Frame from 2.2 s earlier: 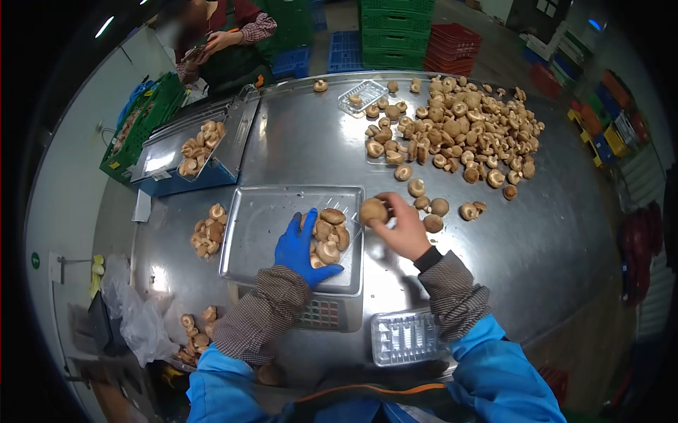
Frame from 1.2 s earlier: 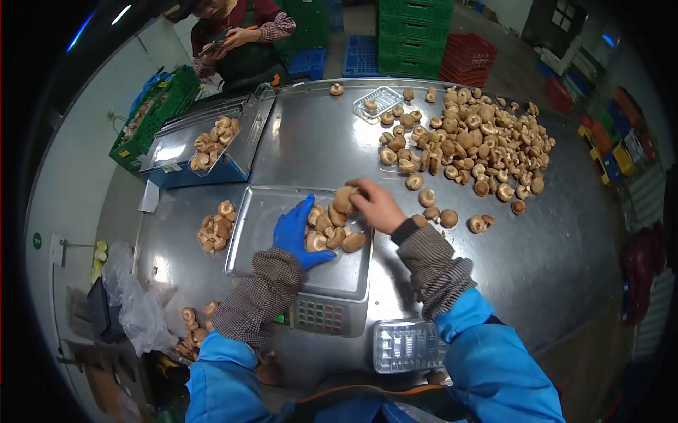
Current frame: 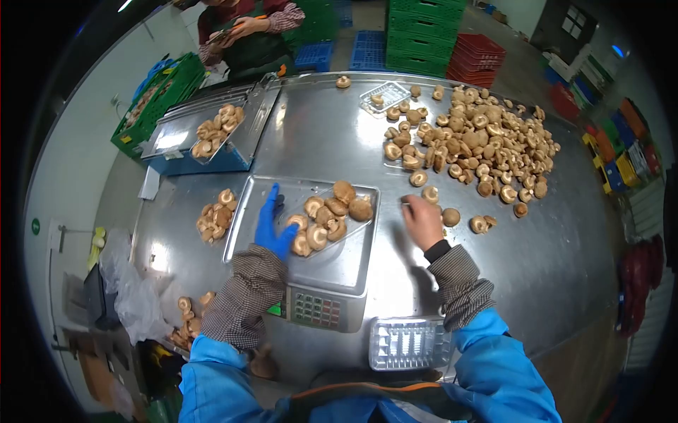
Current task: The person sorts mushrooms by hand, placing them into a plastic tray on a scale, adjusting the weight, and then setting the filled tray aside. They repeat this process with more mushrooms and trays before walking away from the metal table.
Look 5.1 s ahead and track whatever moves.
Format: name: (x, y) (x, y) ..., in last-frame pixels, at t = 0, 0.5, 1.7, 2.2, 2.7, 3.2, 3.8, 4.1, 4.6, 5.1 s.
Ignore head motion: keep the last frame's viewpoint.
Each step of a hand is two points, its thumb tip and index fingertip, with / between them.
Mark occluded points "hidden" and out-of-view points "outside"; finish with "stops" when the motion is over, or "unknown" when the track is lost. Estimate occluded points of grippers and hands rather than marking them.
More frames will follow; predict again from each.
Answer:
clear plastic mushroom tray: (326, 220) (326, 220) (326, 220) (326, 215) (322, 218) (303, 228) (209, 217) (184, 214) stops
clear plastic mushroom tray: hidden hidden hidden hidden hidden hidden hidden (393, 325) (381, 315) (389, 326)
brown shiitake mushroom: (361, 208) (361, 208) (361, 208) (361, 209) (358, 216) (340, 229) (221, 204) (187, 198) (192, 200) hidden
brown shiitake mushroom: (344, 192) (344, 192) (344, 192) (345, 191) (345, 197) (327, 209) hidden hidden hidden hidden
left hand: (298, 226)/(275, 189) (264, 262)/(266, 252) (271, 258)/(265, 253) (298, 249)/(290, 243) (302, 251)/(284, 239) (289, 268)/(273, 240) (207, 253)/(193, 244) (186, 237)/(177, 239) (184, 237)/(179, 241) (352, 289)/(361, 286)
right hand: (404, 207)/(404, 200) (413, 224)/(416, 212) (410, 370)/(418, 366) (421, 377)/(421, 374) (413, 380)/(416, 369) (420, 382)/(416, 373) (419, 372)/(418, 367) (417, 361)/(415, 359) (402, 357)/(397, 357) (389, 350)/(395, 349)

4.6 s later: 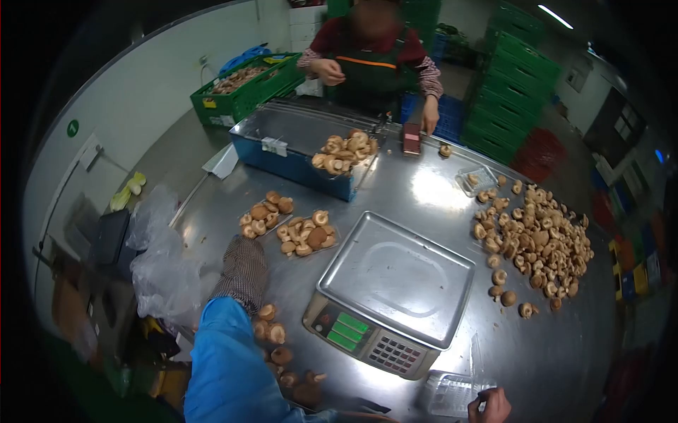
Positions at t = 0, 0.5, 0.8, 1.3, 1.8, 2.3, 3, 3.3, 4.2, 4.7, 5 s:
clear plastic mushroom tray: (477, 365) (475, 373) (525, 363) (562, 325) (534, 288) (529, 305) (491, 327) (455, 301) (442, 290) stops
left hand: (253, 236)/(244, 236) (466, 341)/(461, 340) (511, 359)/(510, 355) (512, 317)/(502, 275) (530, 303)/(531, 261) (538, 326)/(536, 281) (503, 303)/(488, 287) (459, 279)/(446, 262) (438, 289)/(435, 255) (442, 287)/(437, 256) (438, 276)/(436, 248)
right hand: (484, 398)/(485, 397) (473, 393)/(479, 392) (524, 371)/(533, 354) (576, 320)/(578, 319) (545, 283)/(543, 282) (537, 303)/(529, 300) (518, 321)/(508, 315) (479, 315)/(469, 316) (463, 303)/(470, 288) (460, 304)/(465, 296) (467, 303)/(474, 293)

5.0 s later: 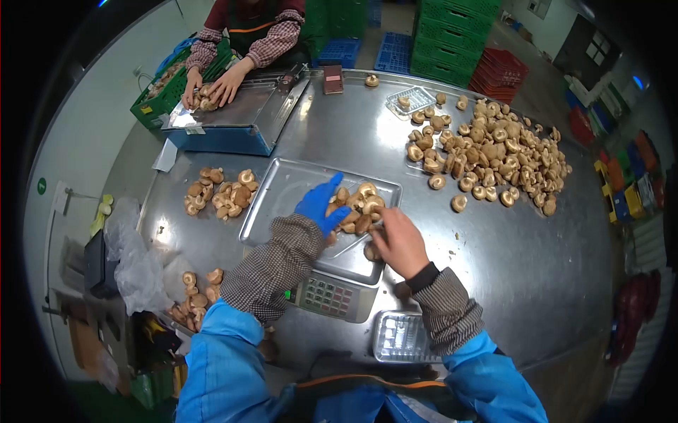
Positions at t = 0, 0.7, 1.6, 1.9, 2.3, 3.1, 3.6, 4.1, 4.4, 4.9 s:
clear plastic mushroom tray: (354, 216) (354, 212) (344, 216) (345, 214) (337, 219) (331, 213) (254, 132) (246, 113) stops
clear plastic mushroom tray: hidden hidden hidden hidden hidden hidden hidden hidden (440, 307) (505, 277)
brown shiitake mushroom: (373, 252) hidden (408, 282) (372, 214) hidden hidden hidden hidden hidden hidden
left hand: (344, 206)/(337, 177) (338, 204)/(333, 184) (296, 236)/(290, 241) (328, 249)/(311, 245) (322, 244)/(310, 241) (304, 244)/(301, 221) (250, 165)/(232, 157) (248, 138)/(257, 143) (397, 239)/(399, 258) (475, 256)/(469, 240)
right hand: (375, 230)/(382, 217) (349, 237)/(349, 233) (407, 281)/(413, 271) (378, 217)/(384, 200) (340, 195)/(347, 191) (418, 369)/(420, 366) (422, 372)/(417, 364) (425, 365)/(421, 355) (441, 323)/(444, 322) (502, 269)/(499, 263)

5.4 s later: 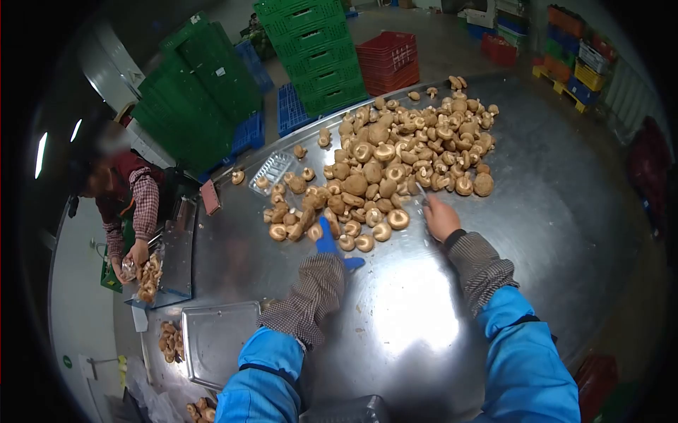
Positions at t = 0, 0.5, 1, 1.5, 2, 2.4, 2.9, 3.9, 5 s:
clear plastic mushroom tray: (420, 209) (384, 240) (376, 303) (325, 362) (239, 355) (226, 354) (226, 354) (230, 353) (244, 349)
brown shiitake mushroom: hidden hidden (340, 250) (340, 250) (340, 250) (339, 248) (292, 286) hidden hidden
pale shiitake mushroom: hidden hidden hidden (294, 314) (220, 314) (224, 315) (216, 307) hidden hidden
left hand: (370, 254)/(324, 222) (377, 253)/(337, 222) (358, 301)/(338, 281) (297, 338)/(291, 314) (226, 337)/(222, 318) (209, 328)/(206, 319) (224, 314)/(221, 300) (236, 377)/(202, 342) (190, 377)/(183, 360)
right hand: (425, 208)/(427, 198) (390, 225)/(388, 229) (400, 287)/(391, 285) (353, 346)/(344, 336) (274, 344)/(286, 328) (332, 261)/(346, 231) (282, 292)/(294, 274) (242, 367)/(235, 348) (194, 352)/(194, 347)

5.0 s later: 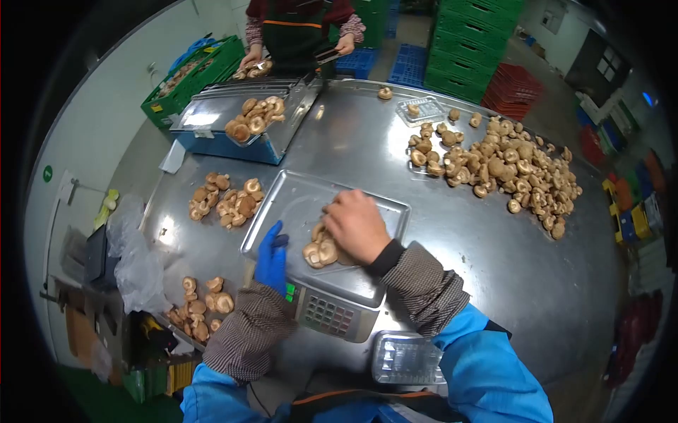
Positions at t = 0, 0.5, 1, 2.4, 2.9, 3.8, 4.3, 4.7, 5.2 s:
clear plastic mushroom tray: (337, 243) (337, 243) (337, 243) (345, 238) (340, 231) (300, 204) (251, 208) (258, 212) (266, 212)
small brown mushroom: hidden (462, 173) (428, 207) hidden hidden hidden hidden hidden hidden
left hand: (283, 249)/(278, 224) (277, 258)/(279, 238) (268, 259)/(271, 241) (312, 265)/(300, 258) (303, 252)/(295, 244) (274, 241)/(272, 224) (240, 248)/(239, 235) (247, 251)/(245, 239) (254, 253)/(251, 238)
right hand: (331, 221)/(333, 215) (457, 187)/(454, 178) (433, 212)/(438, 206) (373, 271)/(385, 263) (395, 316)/(404, 308) (421, 393)/(417, 387) (421, 391)/(414, 377) stops

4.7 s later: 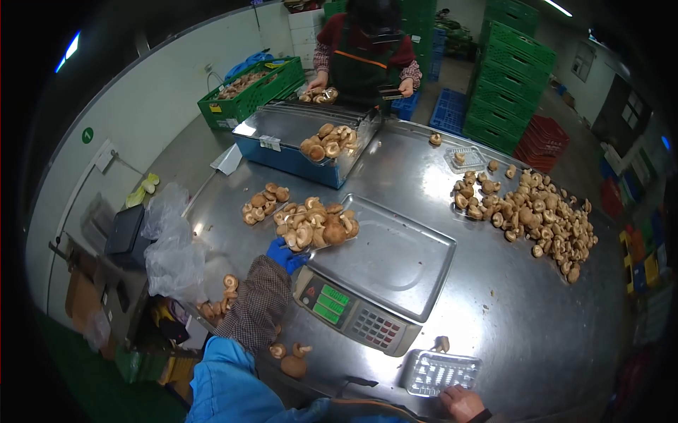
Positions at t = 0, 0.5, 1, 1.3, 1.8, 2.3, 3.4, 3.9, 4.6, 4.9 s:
clear plastic mushroom tray: (320, 227) (330, 229) (392, 190) (407, 177) (403, 185) (412, 189) (407, 187) stops
clear plastic mushroom tray: hidden hidden (456, 358) (467, 345) (469, 331) (483, 335) (553, 273) (539, 256) (520, 307) (503, 315)
stack of clear plastic trays: (442, 374) (441, 374) (444, 374) (443, 370) (440, 367) (439, 375) hidden (427, 368) stops
left hand: (307, 260)/(306, 249) (316, 262)/(315, 249) (371, 207)/(365, 194) (385, 185)/(386, 178) (381, 188)/(380, 183) (410, 181)/(407, 180) (509, 231)/(496, 200) (534, 263)/(524, 226) (529, 291)/(506, 288) (505, 287)/(502, 294)
right hand: (448, 404)/(443, 394) (450, 402)/(446, 393) (470, 378)/(475, 371) (477, 368)/(482, 358) (477, 358)/(482, 346) (485, 351)/(494, 343) (564, 271)/(568, 267) (544, 253)/(542, 251) (535, 306)/(528, 302) (530, 311)/(515, 308)

